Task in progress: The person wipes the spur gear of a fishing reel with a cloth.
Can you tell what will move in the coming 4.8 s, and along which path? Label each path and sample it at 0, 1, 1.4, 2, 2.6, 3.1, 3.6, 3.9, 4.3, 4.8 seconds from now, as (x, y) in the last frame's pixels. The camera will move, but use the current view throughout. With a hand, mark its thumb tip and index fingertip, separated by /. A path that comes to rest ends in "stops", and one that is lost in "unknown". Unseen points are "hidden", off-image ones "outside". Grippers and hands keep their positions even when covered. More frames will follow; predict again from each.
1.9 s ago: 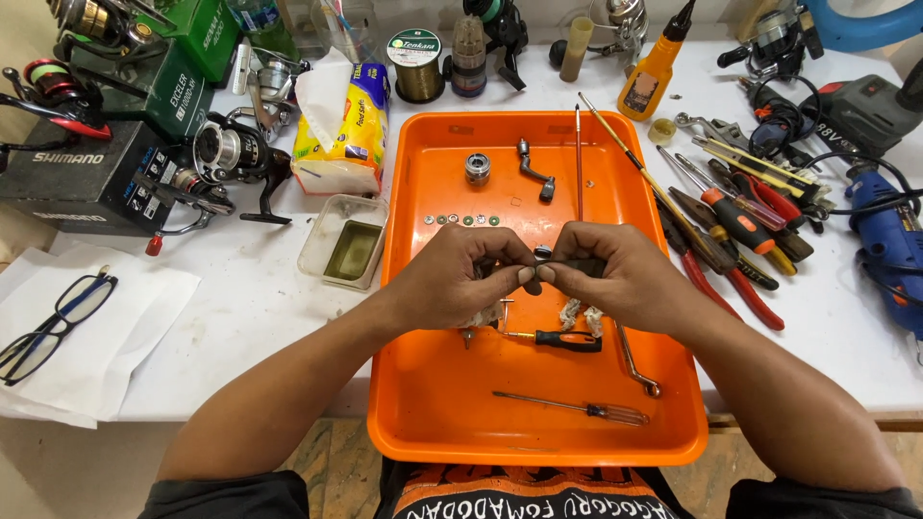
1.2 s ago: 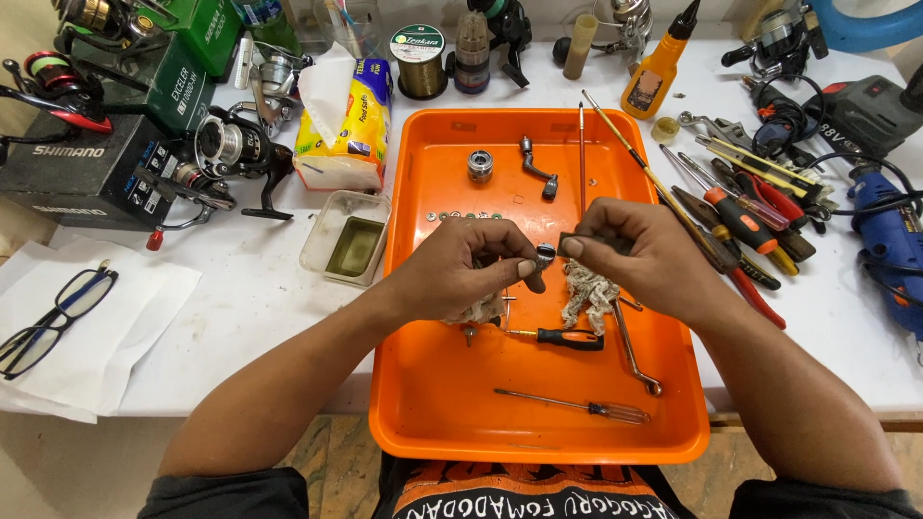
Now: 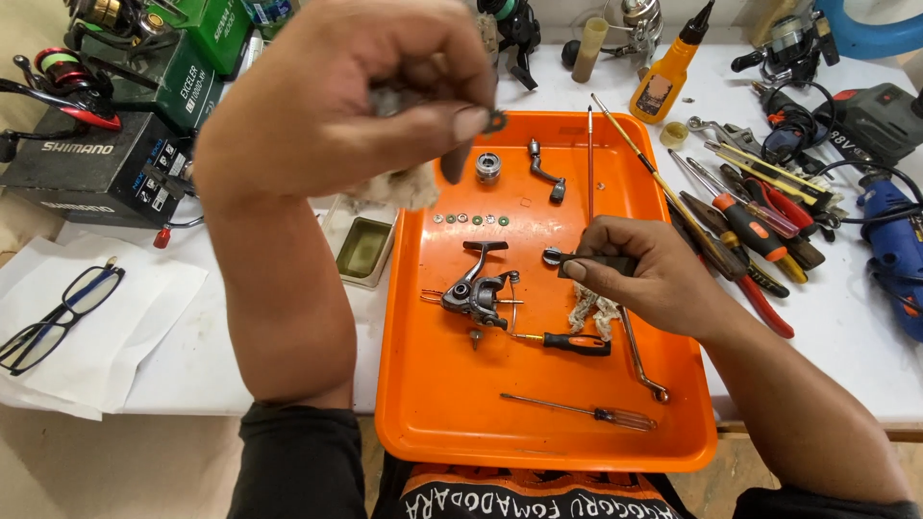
small metal spur gear: (495, 121) (548, 258) (547, 271) (547, 263) (548, 271) stops
dark folded piece of abrasive cloth: (603, 264) (587, 261) (586, 267) (592, 261) (586, 268) (585, 269) (585, 268) (585, 269) (596, 261) (586, 276)
stained beige rag: (395, 187) (491, 309) (495, 318) (495, 313) (498, 317) stops
left hand: (489, 115)/(478, 121) (537, 261)/(544, 265) (538, 275)/(545, 280) (535, 267)/(540, 272) (542, 273)/(546, 279) (540, 275)/(546, 281) (541, 272)/(547, 279) (539, 274)/(546, 280) (538, 272)/(545, 279) (540, 278)/(548, 286)
right hand: (568, 270)/(590, 280) (568, 261)/(574, 276) (556, 266)/(556, 277) (574, 257)/(576, 276) (562, 271)/(576, 289) (559, 270)/(576, 289) (561, 269)/(576, 290) (564, 270)/(578, 291) (572, 263)/(589, 285) (562, 279)/(578, 297)

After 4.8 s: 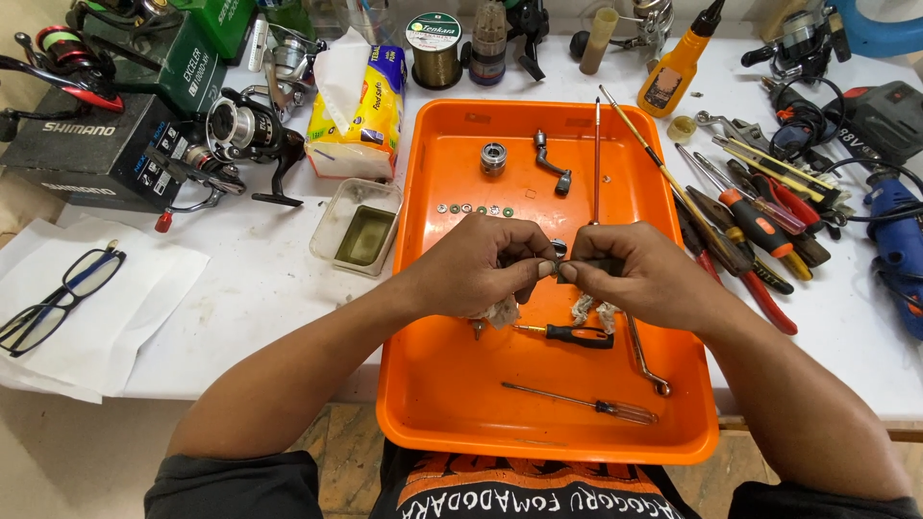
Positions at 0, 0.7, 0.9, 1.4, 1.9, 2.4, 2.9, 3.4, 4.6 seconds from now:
right hand: (567, 270)/(583, 288) (567, 271)/(579, 293) (570, 273)/(576, 293) (571, 270)/(577, 293) (573, 273)/(573, 292) (569, 277)/(570, 296) (571, 273)/(573, 294) (572, 274)/(574, 295) (564, 274)/(560, 283)

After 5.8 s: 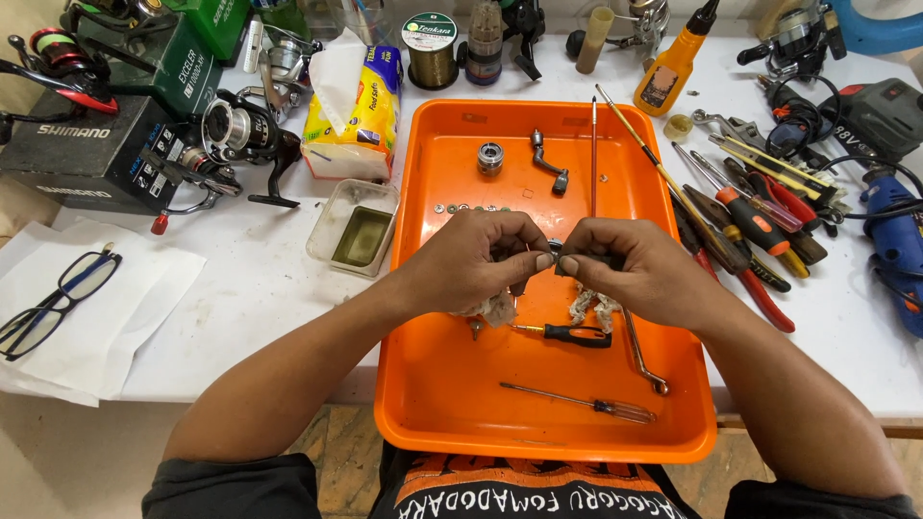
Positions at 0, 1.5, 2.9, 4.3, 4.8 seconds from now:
left hand: (545, 262)/(547, 264) (540, 273)/(545, 281) (542, 278)/(546, 283) (541, 265)/(543, 271) (540, 265)/(544, 270)

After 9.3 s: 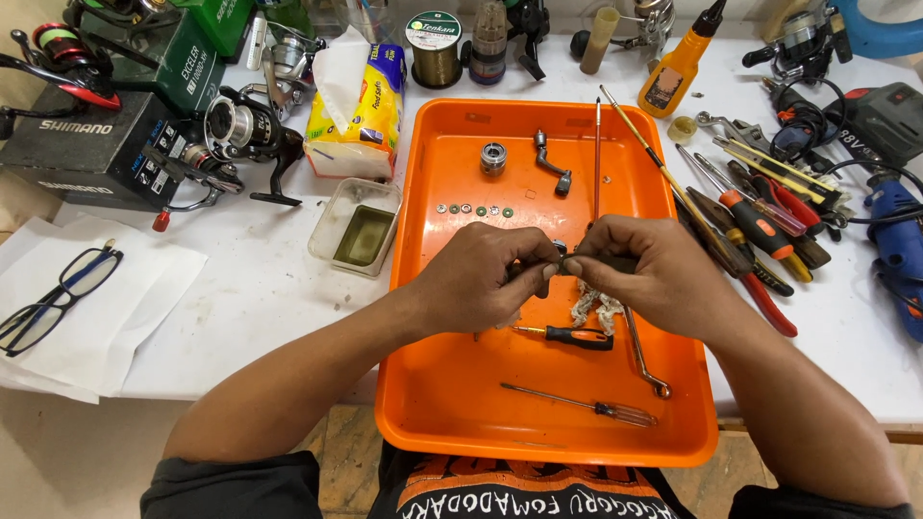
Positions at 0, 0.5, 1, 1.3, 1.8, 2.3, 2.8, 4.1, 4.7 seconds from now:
right hand: (577, 266)/(573, 271) (577, 264)/(575, 269) (570, 271)/(568, 276) (574, 269)/(574, 272) (580, 264)/(580, 270) (599, 250)/(608, 256) (567, 275)/(562, 279) (572, 277)/(576, 289) (573, 277)/(578, 291)

